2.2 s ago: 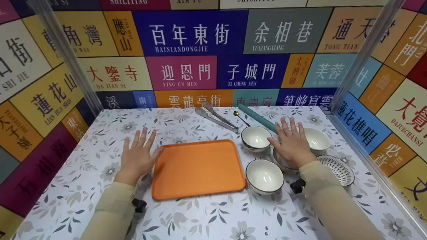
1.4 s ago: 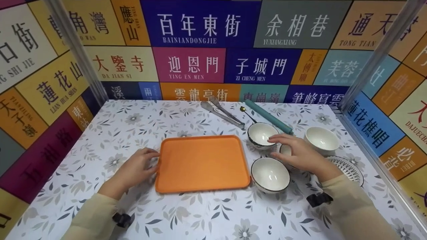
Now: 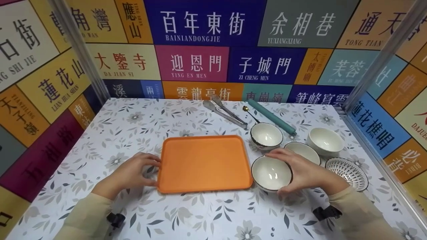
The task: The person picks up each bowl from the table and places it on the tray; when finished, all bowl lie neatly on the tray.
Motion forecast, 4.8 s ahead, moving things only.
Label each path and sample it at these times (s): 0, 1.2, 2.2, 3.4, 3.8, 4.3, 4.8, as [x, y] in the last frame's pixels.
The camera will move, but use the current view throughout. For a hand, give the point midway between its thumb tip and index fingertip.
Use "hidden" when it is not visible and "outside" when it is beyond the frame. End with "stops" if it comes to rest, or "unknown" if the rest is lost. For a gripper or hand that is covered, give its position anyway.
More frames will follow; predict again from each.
white bowl with dark rim: [272, 174] [223, 155] [182, 141] [173, 139] stops
right hand: [275, 170] [228, 151] [188, 137] [183, 134] [201, 136] [225, 137] [247, 135]

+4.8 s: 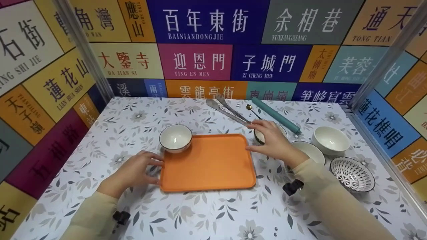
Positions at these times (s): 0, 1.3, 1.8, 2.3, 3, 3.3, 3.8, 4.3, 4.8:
white bowl with speckled dark rim: [270, 133] [269, 134] [269, 134] [268, 134] [251, 143] [239, 149] [216, 159] [192, 168] [180, 172]
right hand: [250, 134] [273, 130] [274, 130] [272, 130] [255, 140] [244, 146] [221, 156] [198, 164] [187, 168]

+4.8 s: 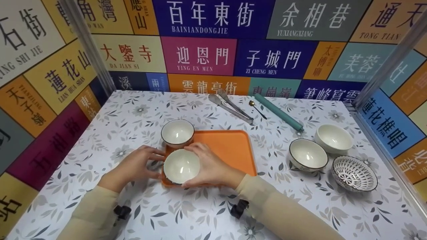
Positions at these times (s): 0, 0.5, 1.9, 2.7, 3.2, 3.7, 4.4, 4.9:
cream bowl with dark rim: [308, 155] [308, 155] [308, 155] [308, 155] [308, 155] [310, 154] [307, 154] [290, 151]
right hand: [188, 163] [185, 163] [242, 155] [287, 148] [300, 149] [310, 151] [309, 151] [293, 149]

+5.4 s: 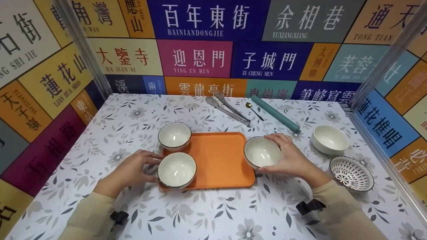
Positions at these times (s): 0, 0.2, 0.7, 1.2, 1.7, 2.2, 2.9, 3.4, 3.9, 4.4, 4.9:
cream bowl with dark rim: [262, 153] [250, 152] [224, 151] [209, 148] stops
right hand: [265, 150] [253, 148] [228, 148] [214, 145] [211, 143] [215, 145] [251, 152] [272, 155] [290, 156] [312, 155] [326, 149]

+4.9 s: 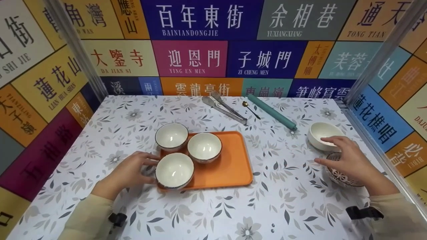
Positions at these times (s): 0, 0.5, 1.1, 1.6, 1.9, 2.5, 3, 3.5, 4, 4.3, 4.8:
black-and-white patterned bowl: [346, 170] [346, 170] [346, 170] [342, 167] [335, 166] [303, 159] [270, 152] [244, 141] [235, 135] stops
right hand: [322, 146] [331, 148] [341, 164] [342, 162] [335, 161] [304, 155] [273, 148] [247, 138] [238, 132] stops

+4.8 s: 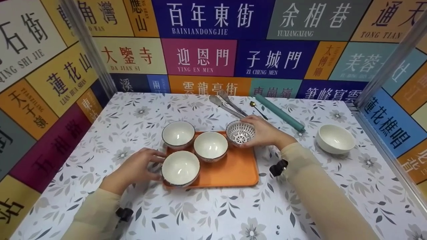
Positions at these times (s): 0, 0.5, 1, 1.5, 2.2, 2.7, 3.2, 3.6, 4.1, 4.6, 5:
plain white bowl: [336, 139] [336, 139] [336, 139] [336, 139] [335, 139] [335, 139] [335, 139] [333, 140] [316, 143] [293, 150] [267, 158]
right hand: [244, 130] [250, 131] [285, 134] [318, 131] [343, 132] [342, 133] [342, 133] [339, 135] [321, 138] [297, 146] [272, 155]

